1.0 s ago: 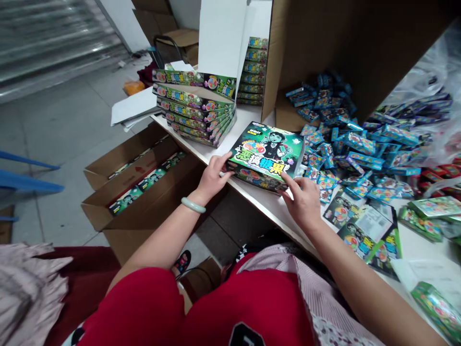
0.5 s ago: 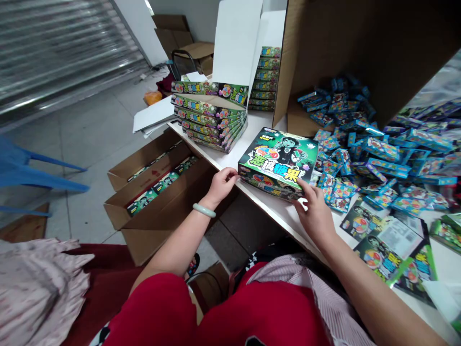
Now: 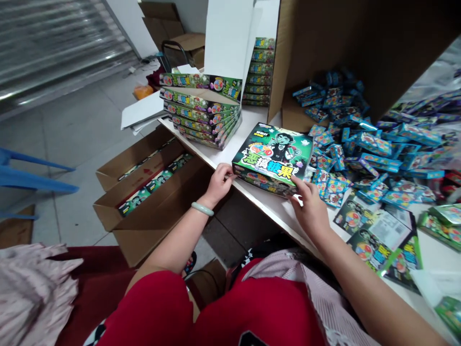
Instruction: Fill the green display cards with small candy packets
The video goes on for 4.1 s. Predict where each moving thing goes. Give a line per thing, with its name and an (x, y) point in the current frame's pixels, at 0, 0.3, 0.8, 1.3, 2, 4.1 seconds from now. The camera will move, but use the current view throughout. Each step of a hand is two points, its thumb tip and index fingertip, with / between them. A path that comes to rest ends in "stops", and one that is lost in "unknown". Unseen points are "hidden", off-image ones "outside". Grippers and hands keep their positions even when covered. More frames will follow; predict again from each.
left hand: (234, 175)/(232, 176) (234, 174)/(232, 175) (238, 177)/(234, 175) (238, 173)/(234, 177) (241, 176)/(246, 161) unknown

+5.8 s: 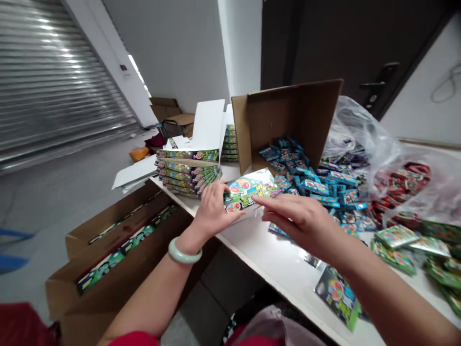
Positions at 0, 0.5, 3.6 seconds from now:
closed green candy display box: (250, 191) (243, 195) (193, 280)
left hand: (243, 210)/(232, 193) (242, 214)/(235, 192) (125, 320)/(152, 300)
right hand: (268, 219)/(253, 210) (248, 196)/(254, 190) (211, 271)/(214, 260)

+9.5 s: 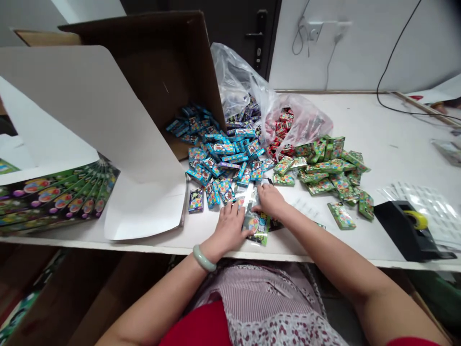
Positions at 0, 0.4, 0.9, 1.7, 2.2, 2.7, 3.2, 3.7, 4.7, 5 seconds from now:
green display cards in clear sleeves: (255, 219) (261, 200) (230, 214) (261, 208) (253, 218) (257, 242) (257, 252) (259, 257) (251, 262) (257, 260)
left hand: (254, 230)/(247, 208) (248, 195)/(255, 194) (227, 205)/(229, 195) (247, 225)/(245, 212) (240, 225)/(239, 213) (246, 216)/(243, 205) (245, 223)/(244, 207) (247, 216)/(247, 213) (239, 232)/(241, 230) (248, 232)/(251, 229)
right hand: (255, 206)/(258, 189) (272, 190)/(273, 190) (251, 199)/(252, 183) (264, 205)/(265, 201) (261, 223)/(266, 228) (266, 226)/(267, 219) (276, 226)/(277, 210) (279, 221)/(280, 219) (265, 236)/(261, 235) (275, 233)/(272, 232)

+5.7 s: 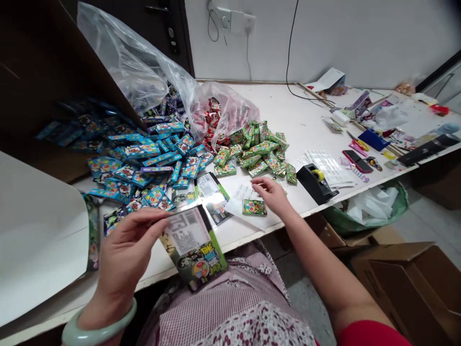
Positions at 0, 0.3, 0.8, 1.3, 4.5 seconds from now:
green display cards in clear sleeves: (193, 247) (203, 250) (201, 263) (192, 271) (184, 228)
left hand: (167, 220)/(165, 217) (180, 223)/(181, 220) (189, 236)/(188, 234) (182, 242)/(184, 234) (172, 237)/(169, 225)
right hand: (251, 190)/(247, 188) (260, 193)/(259, 193) (262, 189)/(263, 187) (218, 233)/(208, 230) (270, 189)/(283, 180)

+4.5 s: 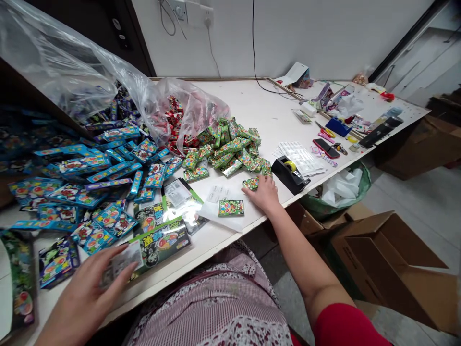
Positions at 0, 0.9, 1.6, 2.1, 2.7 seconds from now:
green display cards in clear sleeves: (148, 250) (138, 266) (135, 265) (139, 262) (138, 251)
small green candy packet: (251, 184) (176, 248) (171, 223) (169, 233) (174, 228)
left hand: (132, 264)/(127, 250) (127, 298)/(113, 250) (132, 304)/(114, 250) (139, 293)/(117, 248) (137, 283)/(110, 243)
right hand: (244, 189)/(257, 177) (195, 251)/(156, 243) (183, 240)/(161, 217) (175, 267)/(152, 235) (166, 245)/(161, 224)

